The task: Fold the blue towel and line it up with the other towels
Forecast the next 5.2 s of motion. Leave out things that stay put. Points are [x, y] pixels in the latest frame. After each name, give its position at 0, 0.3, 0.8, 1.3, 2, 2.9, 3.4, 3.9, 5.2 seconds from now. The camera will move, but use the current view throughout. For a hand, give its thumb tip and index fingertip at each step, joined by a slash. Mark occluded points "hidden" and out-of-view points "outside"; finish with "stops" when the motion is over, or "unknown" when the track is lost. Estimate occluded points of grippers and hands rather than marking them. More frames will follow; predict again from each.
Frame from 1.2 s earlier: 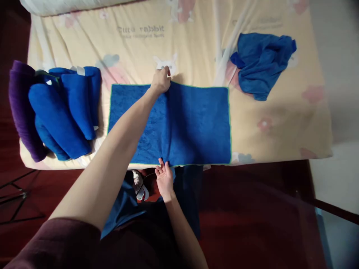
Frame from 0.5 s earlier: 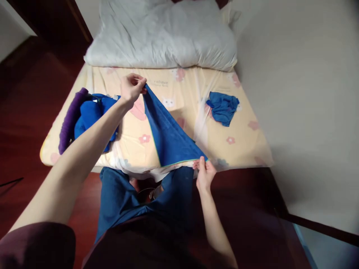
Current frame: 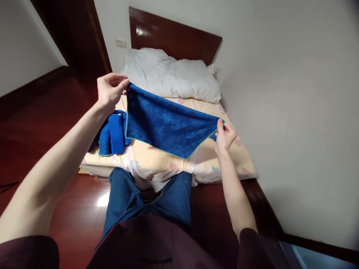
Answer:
blue towel with green trim: [170, 126] [163, 123] [169, 140] [170, 154] [165, 143] [165, 146] [165, 149] [165, 149] [164, 153]
left hand: [133, 80]/[128, 80] [120, 88]/[115, 88] [124, 116]/[123, 115] [142, 123]/[139, 123] [142, 151]/[138, 149] [138, 156]/[135, 158] [136, 158]/[133, 160] [140, 151]/[134, 156] [146, 130]/[146, 129]
right hand: [221, 115]/[219, 126] [218, 107]/[219, 114] [219, 137]/[224, 136] [208, 133]/[211, 134] [187, 158]/[190, 160] [187, 165]/[188, 167] [189, 167]/[189, 169] [188, 157]/[189, 160] [184, 137]/[184, 137]

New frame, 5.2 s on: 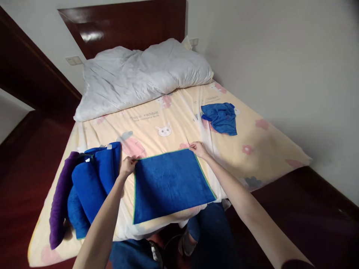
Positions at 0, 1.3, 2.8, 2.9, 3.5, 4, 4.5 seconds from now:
blue towel with green trim: [171, 184] [169, 174] [169, 174] [168, 173] [168, 180] [168, 179] [169, 183]
left hand: [136, 161]/[136, 159] [152, 192]/[150, 179] [139, 210]/[142, 199] [138, 209]/[140, 199] [132, 206]/[134, 203] [132, 205]/[134, 205] [137, 214]/[135, 204]
right hand: [189, 149]/[188, 148] [183, 177]/[181, 164] [212, 186]/[204, 179] [211, 185]/[205, 179] [209, 182]/[208, 184] [208, 182]/[208, 184] [209, 188]/[205, 182]

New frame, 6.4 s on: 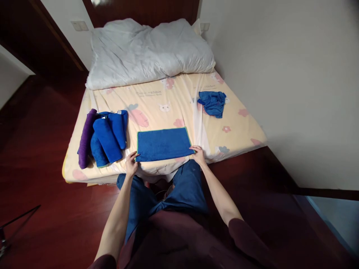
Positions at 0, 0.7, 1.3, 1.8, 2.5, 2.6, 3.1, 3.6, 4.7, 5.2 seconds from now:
blue towel with green trim: [164, 144] [163, 143] [163, 145] [163, 146] [162, 145] [162, 145] [162, 146] [162, 150] stops
left hand: [137, 160]/[139, 155] [136, 155]/[136, 157] [134, 155]/[134, 159] [135, 157]/[135, 160] [141, 163]/[141, 154] [141, 163]/[143, 154] [136, 162]/[142, 154] [135, 163]/[136, 157] [134, 160]/[131, 157] [143, 163]/[145, 155]
right hand: [193, 154]/[189, 148] [192, 148]/[193, 152] [192, 146]/[194, 152] [191, 146]/[192, 151] [188, 153]/[185, 146] [188, 153]/[183, 146] [189, 153]/[183, 148] [190, 153]/[187, 150] [191, 148]/[190, 147] [185, 154]/[181, 147]

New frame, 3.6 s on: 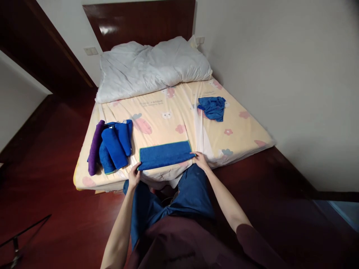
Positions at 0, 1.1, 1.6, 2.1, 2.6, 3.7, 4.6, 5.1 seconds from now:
left hand: [140, 168]/[141, 163] [140, 165]/[137, 163] [148, 169]/[150, 161] [144, 168]/[149, 159] [141, 171]/[143, 165] [140, 166]/[137, 164] [153, 169]/[150, 160] [150, 163]/[150, 159]
right hand: [193, 157]/[190, 154] [194, 152]/[193, 151] [188, 158]/[184, 152] [190, 157]/[183, 152] [194, 160]/[188, 153] [191, 153]/[192, 152] [176, 162]/[174, 154] [189, 158]/[188, 157]

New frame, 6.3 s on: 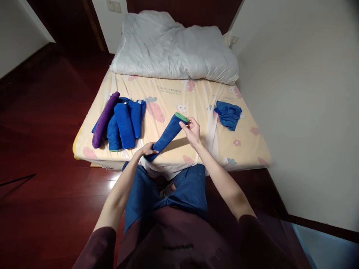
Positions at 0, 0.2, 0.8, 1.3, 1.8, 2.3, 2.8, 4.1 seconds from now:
blue towel with green trim: [168, 136] [160, 128] [147, 119] [146, 118] [148, 120] stops
left hand: [159, 152]/[160, 147] [155, 147]/[152, 146] [145, 141]/[143, 139] [143, 141]/[137, 136] [163, 173]/[167, 169] [181, 188]/[183, 188] [165, 141]/[169, 135] [181, 144]/[183, 135]
right hand: [180, 122]/[183, 120] [166, 111]/[169, 107] [144, 102]/[147, 97] [140, 99]/[141, 89] [177, 136]/[177, 132] [206, 182]/[203, 182] [200, 174]/[196, 172] [230, 125]/[231, 121]

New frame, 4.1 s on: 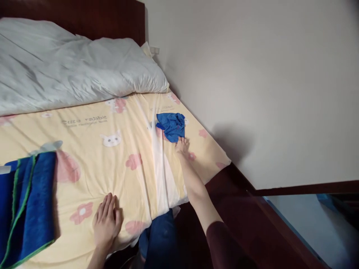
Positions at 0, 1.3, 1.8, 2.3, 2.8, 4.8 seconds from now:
plain blue towel: [172, 126] outside outside outside outside outside
left hand: [118, 209]/[116, 194] outside outside outside outside unknown

